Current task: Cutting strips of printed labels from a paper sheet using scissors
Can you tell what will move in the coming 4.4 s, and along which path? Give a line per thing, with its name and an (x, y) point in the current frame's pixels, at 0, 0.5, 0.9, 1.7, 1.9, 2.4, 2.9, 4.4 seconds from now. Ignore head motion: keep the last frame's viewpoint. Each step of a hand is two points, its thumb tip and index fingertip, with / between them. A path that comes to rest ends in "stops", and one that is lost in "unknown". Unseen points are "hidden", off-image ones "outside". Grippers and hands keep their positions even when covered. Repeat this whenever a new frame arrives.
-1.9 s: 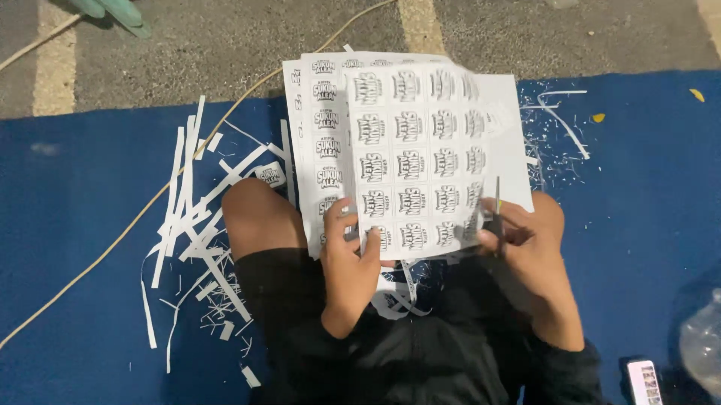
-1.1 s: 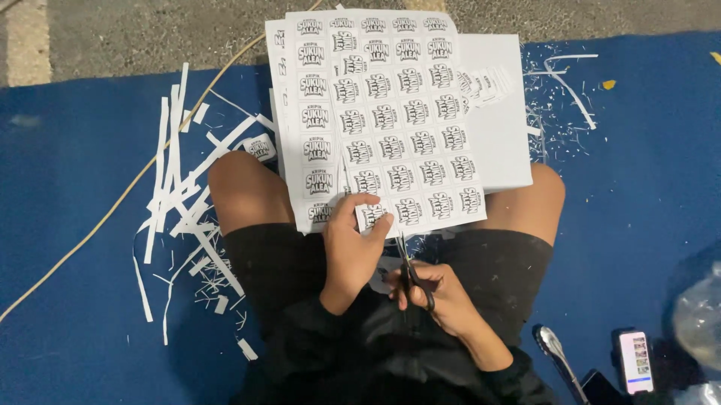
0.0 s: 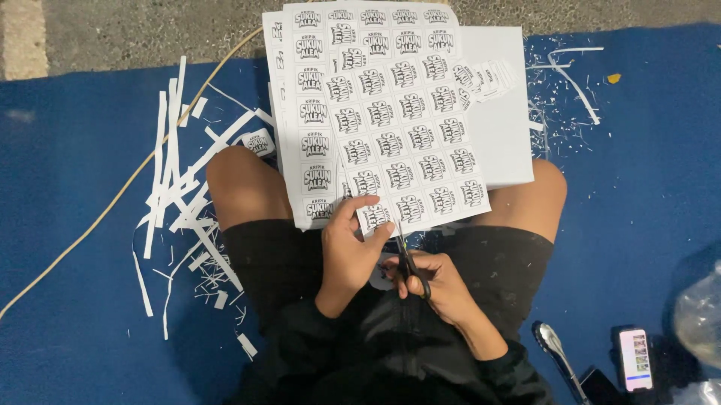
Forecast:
black-handled scissors: (406, 258) (406, 259) (405, 256) (408, 253) (409, 251) (410, 245) (414, 244) (416, 248)
sheet of printed labels: (406, 143) (407, 146) (404, 142) (407, 147) (409, 149) (411, 151) (417, 157) (416, 168)
left hand: (387, 228)/(374, 203) (387, 228)/(374, 202) (386, 227)/(373, 197) (391, 228)/(377, 193) (392, 230)/(378, 194) (403, 241)/(384, 200) (395, 222)/(387, 196) (401, 238)/(386, 171)
right hand: (407, 280)/(386, 263) (404, 283)/(389, 266) (402, 281)/(389, 262) (404, 271)/(391, 253) (404, 270)/(391, 253) (401, 253)/(395, 260) (405, 253)/(401, 263) (407, 262)/(403, 267)

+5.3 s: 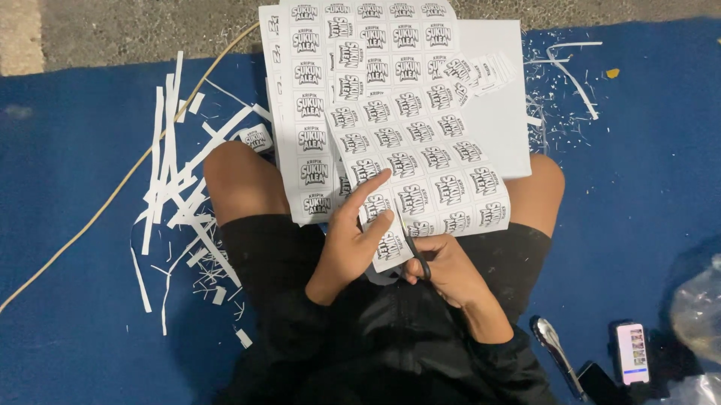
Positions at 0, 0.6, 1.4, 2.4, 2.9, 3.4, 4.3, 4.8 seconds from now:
sheet of printed labels: (417, 164) (418, 168) (402, 167) (406, 166) (405, 169) (405, 173) (402, 165) (411, 165)
left hand: (388, 215)/(388, 170) (394, 222)/(391, 170) (386, 212)/(383, 176) (387, 223)/(375, 173) (390, 228)/(379, 177) (387, 202)/(376, 152) (389, 212)/(374, 142) (396, 221)/(380, 148)
right hand: (401, 262)/(396, 259) (398, 266)/(396, 261) (413, 273)/(408, 270) (398, 261)/(397, 269) (395, 255)/(400, 269) (398, 270)/(399, 279) (402, 271)/(399, 269) (404, 270)/(401, 266)

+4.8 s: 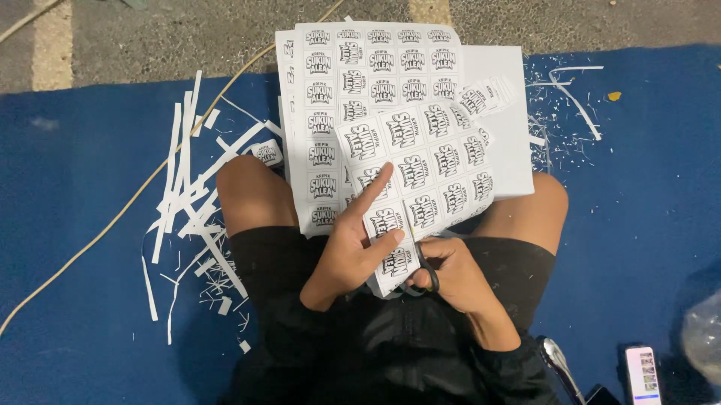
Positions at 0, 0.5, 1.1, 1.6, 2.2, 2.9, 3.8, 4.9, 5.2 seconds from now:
black-handled scissors: (421, 259) (417, 252) (413, 249) (419, 266) (414, 254) (416, 249) (415, 246) stops
sheet of printed labels: (417, 180) (421, 181) (410, 177) (404, 176) (403, 176) (411, 177) (415, 174) (413, 182) (420, 179)
left hand: (401, 234)/(387, 164) (400, 242)/(393, 172) (392, 211)/(398, 174) (389, 211)/(386, 160) (382, 212)/(377, 160) (391, 232)/(385, 176) (396, 238)/(388, 174) (392, 211)/(385, 155) (394, 212)/(386, 153)
right hand: (408, 282)/(405, 278) (400, 274)/(400, 268) (397, 281)/(394, 268) (398, 287)/(398, 273) (432, 297)/(392, 274) (421, 289)/(394, 260) (415, 291)/(404, 275) (404, 286)/(393, 267) (409, 290)/(396, 267)

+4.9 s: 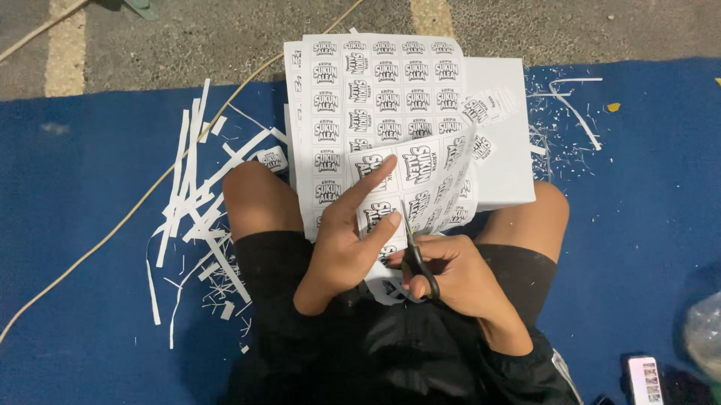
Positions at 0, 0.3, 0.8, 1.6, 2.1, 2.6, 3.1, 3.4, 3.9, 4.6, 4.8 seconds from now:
sheet of printed labels: (417, 189) (423, 186) (425, 190) (425, 191) (442, 186) (444, 186) (431, 188) (416, 192) stops
left hand: (395, 217)/(390, 162) (397, 218)/(391, 161) (399, 224)/(394, 167) (398, 220)/(393, 173) (398, 220)/(396, 174) (401, 222)/(401, 174) (394, 218)/(392, 174) (386, 209)/(386, 175) (390, 218)/(396, 181) (388, 215)/(391, 181) (388, 220)/(393, 186)
right hand: (407, 291)/(396, 272) (412, 295)/(399, 272) (409, 292)/(406, 280) (406, 286)/(408, 277) (408, 292)/(409, 276) (408, 288)/(408, 269) (406, 293)/(406, 279) (427, 297)/(411, 281) (427, 293)/(402, 266) (415, 290)/(406, 258) (412, 292)/(409, 256)

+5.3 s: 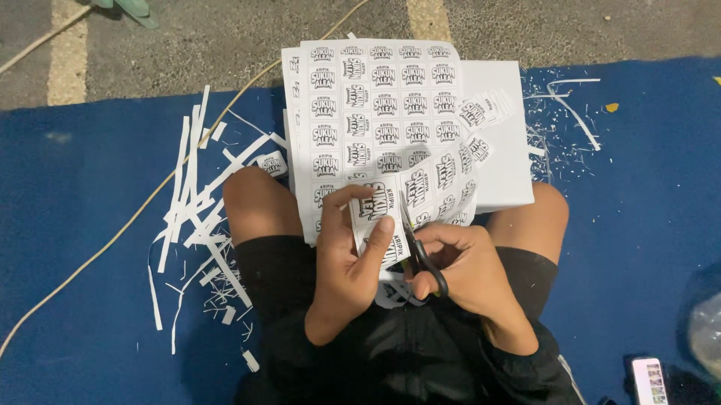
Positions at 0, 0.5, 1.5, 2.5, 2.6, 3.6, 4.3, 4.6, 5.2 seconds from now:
black-handled scissors: (412, 243) (414, 246) (419, 248) (418, 244) (418, 244) (442, 272) (421, 154) (432, 149) (438, 151)
sheet of printed labels: (419, 197) (429, 192) (446, 191) (448, 189) (450, 189) (459, 176) (459, 176) (459, 176) (456, 186)
single-column strip of printed labels: hidden hidden hidden (386, 241) (386, 241) (403, 253) (357, 129) stops
left hand: (386, 221)/(372, 190) (380, 200)/(392, 192) (383, 205)/(389, 207) (386, 215)/(394, 219) (387, 218)/(394, 222) (413, 231)/(426, 234) (361, 74)/(325, 34) (417, 238)/(401, 223) (418, 247)/(396, 234)
right hand: (406, 292)/(406, 256) (407, 298)/(406, 256) (406, 297)/(404, 249) (404, 292)/(402, 248) (402, 291)/(400, 247) (443, 314)/(435, 256) (412, 168)/(404, 151) (429, 153)/(417, 144) (428, 159)/(425, 143)

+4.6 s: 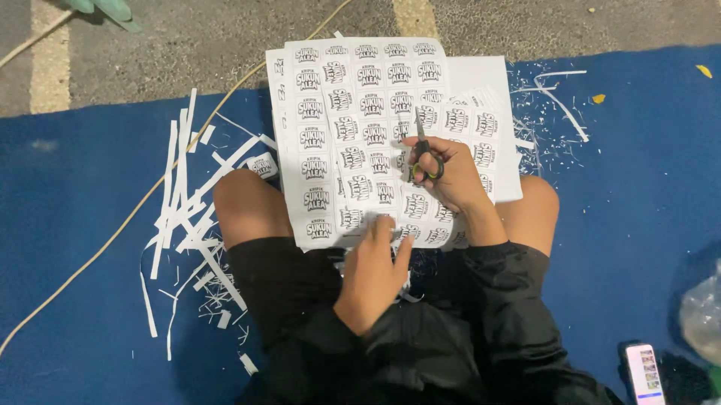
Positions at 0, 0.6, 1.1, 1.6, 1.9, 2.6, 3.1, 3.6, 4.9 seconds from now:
black-handled scissors: (422, 147) (429, 149) (561, 234) (538, 255) (549, 261) (428, 258) (443, 249) (456, 286) (401, 275)
sheet of printed labels: (451, 174) (448, 183) (452, 200) (459, 220) (468, 228) (464, 215) (437, 189) (442, 201) (392, 170)
left hand: (410, 237)/(393, 222) (411, 246)/(389, 234) (410, 251)/(399, 240) (417, 266)/(422, 246) (436, 271)/(434, 250) (427, 268)/(431, 261) (413, 245)/(417, 225) (410, 242)/(414, 196) (379, 232)/(373, 196)
right hand: (419, 152)/(408, 143) (419, 158)/(416, 142) (535, 237)/(556, 263) (516, 263)/(536, 256) (527, 270)/(536, 253) (432, 284)/(438, 268) (440, 277)/(443, 250) (439, 315)/(433, 290) (407, 291)/(396, 306)

